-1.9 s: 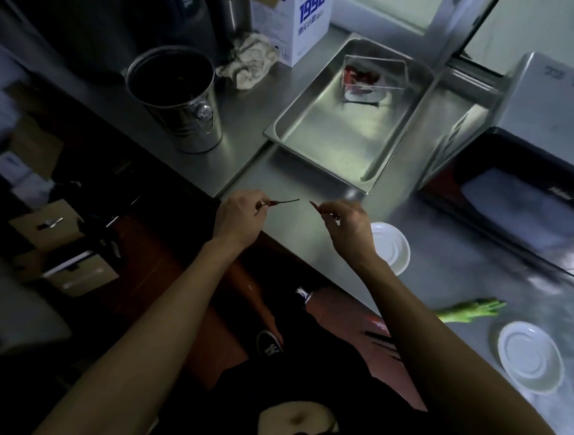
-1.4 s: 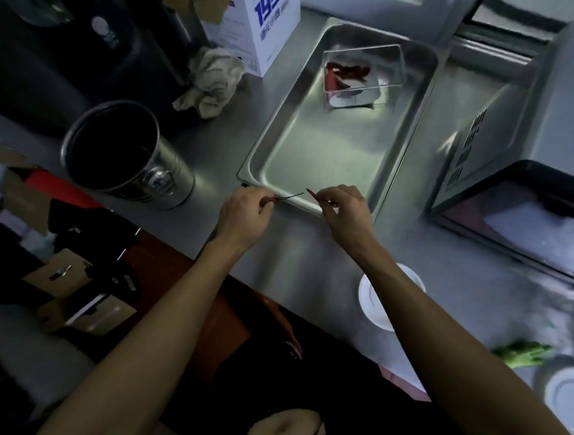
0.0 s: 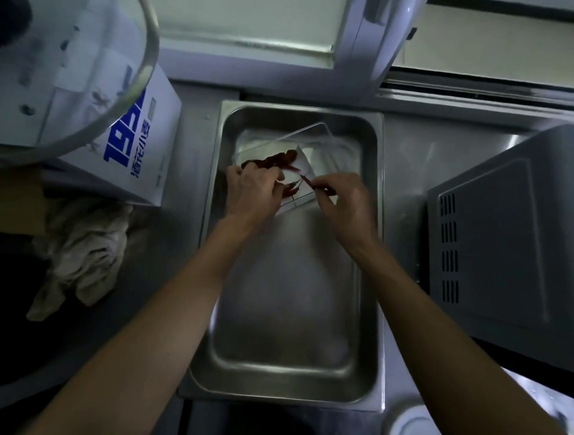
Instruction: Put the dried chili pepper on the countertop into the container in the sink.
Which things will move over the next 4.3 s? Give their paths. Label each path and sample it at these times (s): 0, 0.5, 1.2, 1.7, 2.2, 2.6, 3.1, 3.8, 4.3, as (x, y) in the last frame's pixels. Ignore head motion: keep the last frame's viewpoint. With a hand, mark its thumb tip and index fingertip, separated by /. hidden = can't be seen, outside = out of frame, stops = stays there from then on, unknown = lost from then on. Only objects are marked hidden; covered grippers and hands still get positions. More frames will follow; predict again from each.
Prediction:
dried red chili pepper: (288, 187) (270, 187) (270, 187) (270, 187) hidden hidden hidden hidden hidden
dried red chili pepper: (321, 187) (285, 173) hidden hidden hidden hidden hidden hidden hidden
left hand: (283, 180)/(280, 176) (269, 194)/(268, 198) (262, 228)/(265, 218) (312, 334)/(305, 303) outside/(331, 401) outside outside outside outside
right hand: (317, 190)/(312, 182) (289, 177)/(282, 174) (311, 229)/(304, 215) (352, 320)/(345, 292) outside/(391, 415) outside outside outside outside

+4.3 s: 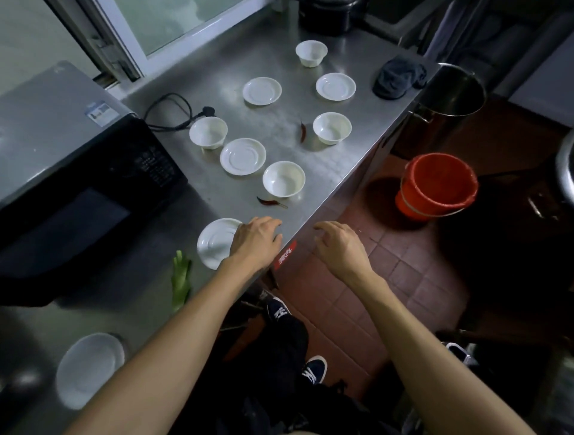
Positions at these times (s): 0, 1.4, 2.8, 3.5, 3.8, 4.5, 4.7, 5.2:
dried red chili pepper: (268, 202) (245, 204) (280, 135) (275, 138) (261, 144) (164, 264) (124, 340) outside
dried red chili pepper: (303, 133) (303, 133) (302, 135) (286, 135) (279, 129) (184, 224) (140, 289) outside
left hand: (280, 232)/(278, 220) (239, 208)/(238, 208) (276, 135)/(277, 137) (270, 138)/(271, 140) (258, 145)/(258, 146) (162, 271)/(161, 269) (117, 356)/(121, 349) outside
right hand: (320, 239)/(314, 230) (280, 161)/(274, 158) (307, 129)/(305, 128) (299, 132)/(291, 134) (287, 128)/(282, 128) (190, 222)/(183, 224) (149, 285)/(140, 288) outside

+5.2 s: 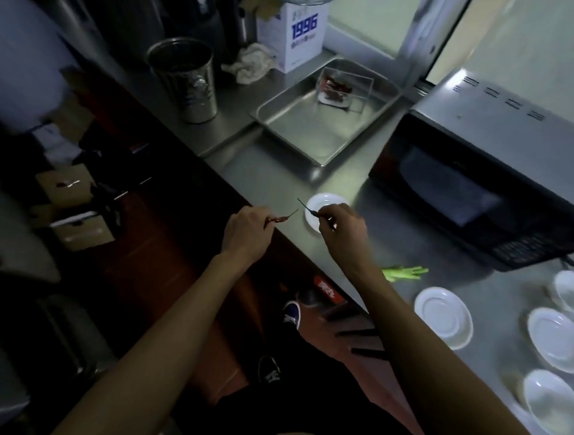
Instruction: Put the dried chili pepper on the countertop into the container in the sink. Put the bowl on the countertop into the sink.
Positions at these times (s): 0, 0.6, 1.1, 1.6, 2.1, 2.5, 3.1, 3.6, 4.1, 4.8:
dried red chili pepper: (279, 219) (261, 163) (299, 126) (323, 97) (341, 77) (339, 89) (334, 90) (334, 90) hidden hidden
dried red chili pepper: (317, 214) (298, 146) (334, 118) (344, 89) (351, 70) (354, 74) (342, 76) hidden hidden hidden
left hand: (273, 219)/(272, 218) (256, 160)/(255, 162) (294, 122)/(295, 126) (319, 90)/(320, 93) (338, 71)/(340, 71) (336, 81)/(335, 84) (329, 81)/(330, 83) (331, 92)/(333, 90) (333, 122)/(339, 119) (359, 215)/(375, 209)
right hand: (324, 219)/(319, 215) (303, 159)/(296, 154) (336, 132)/(333, 128) (348, 102)/(347, 100) (354, 84)/(353, 82) (355, 85)/(355, 85) (344, 88)/(343, 86) (346, 101)/(349, 96) (346, 142)/(350, 135) (374, 250)/(386, 242)

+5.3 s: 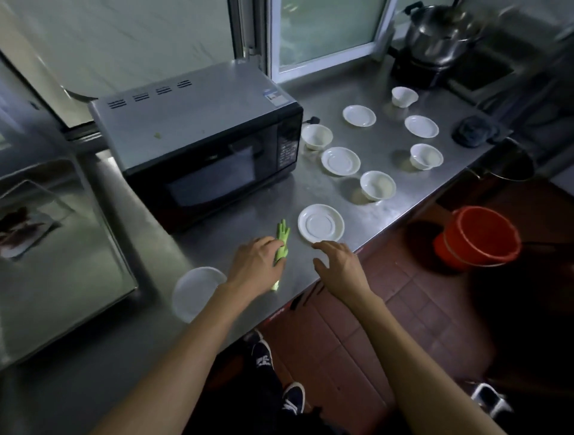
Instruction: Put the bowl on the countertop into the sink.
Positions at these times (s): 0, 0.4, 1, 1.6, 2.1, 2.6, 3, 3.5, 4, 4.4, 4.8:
small white bowl: (378, 187) (378, 187) (378, 187) (378, 187) (381, 182) (391, 159) (397, 153) (387, 160) (369, 219) (352, 292) (329, 363)
small white bowl: (426, 157) (426, 157) (426, 157) (426, 157) (426, 157) (426, 155) (419, 159) (399, 151) (375, 189) (353, 236) (320, 284)
left hand: (283, 258)/(281, 245) (316, 234)/(316, 221) (388, 213)/(391, 193) (393, 204)/(392, 179) (393, 197)/(390, 169) (405, 174)/(396, 149) (411, 165)/(396, 144) (401, 168)/(378, 152) (380, 219)/(349, 206) (363, 279)/(323, 276) (336, 334)/(290, 344)
right hand: (317, 261)/(314, 246) (352, 244)/(353, 228) (426, 224)/(426, 215) (431, 205)/(428, 197) (418, 173)/(414, 167) (421, 161)/(419, 149) (415, 164)/(409, 145) (400, 158)/(387, 144) (381, 205)/(360, 183) (363, 262)/(334, 239) (332, 311)/(296, 290)

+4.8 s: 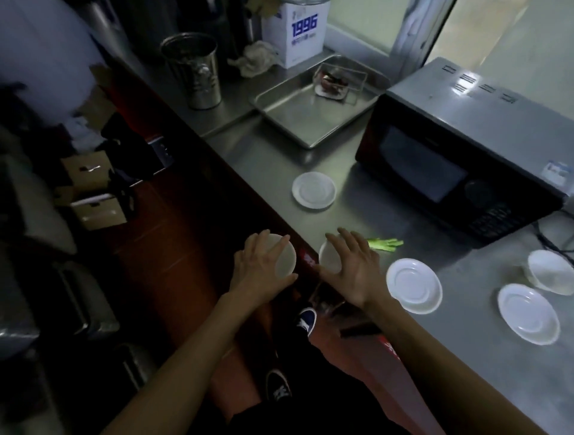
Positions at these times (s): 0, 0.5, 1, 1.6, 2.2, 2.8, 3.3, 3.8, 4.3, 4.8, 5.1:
small white bowl: (274, 256) (259, 182) (287, 134) (295, 85) (306, 81) (305, 71) (305, 71) (305, 71) (305, 71) (305, 71) (308, 79)
small white bowl: (339, 257) (313, 182) (330, 144) (329, 113) (330, 106) (324, 95) (306, 94) (309, 102) stops
left hand: (297, 275)/(286, 233) (278, 202)/(268, 172) (298, 159)/(295, 128) (304, 108)/(307, 87) (312, 106)/(319, 88) (303, 97)/(308, 79) (286, 85)/(291, 72) (300, 84)/(306, 75) (313, 86)/(320, 74) (312, 86)/(318, 78) (308, 100)/(313, 95)
right hand: (316, 266)/(329, 234) (296, 190)/(306, 167) (314, 142)/(327, 126) (311, 106)/(327, 97) (314, 97)/(332, 90) (310, 86)/(326, 79) (291, 88)/(305, 81) (312, 91)/(321, 85) (322, 92)/(331, 83) (320, 95)/(327, 88) (322, 100)/(328, 93)

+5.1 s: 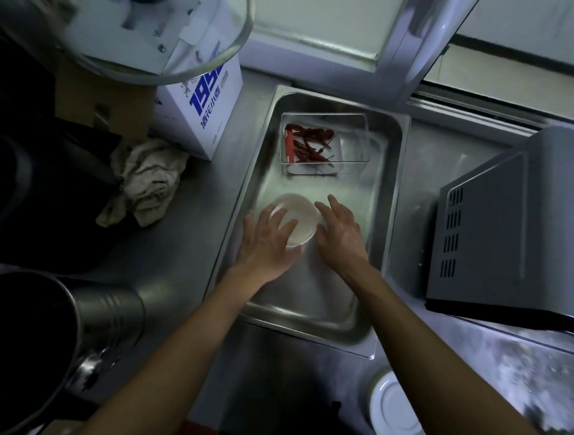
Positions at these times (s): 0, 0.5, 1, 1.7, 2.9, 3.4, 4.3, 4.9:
small white bowl: (291, 220) (287, 209) (288, 211) (288, 211) hidden hidden hidden hidden
left hand: (301, 241)/(296, 216) (292, 233)/(295, 211) (356, 312)/(361, 281) outside outside outside outside outside
right hand: (322, 226)/(319, 203) (333, 258)/(335, 228) (400, 330)/(401, 303) outside outside outside outside outside

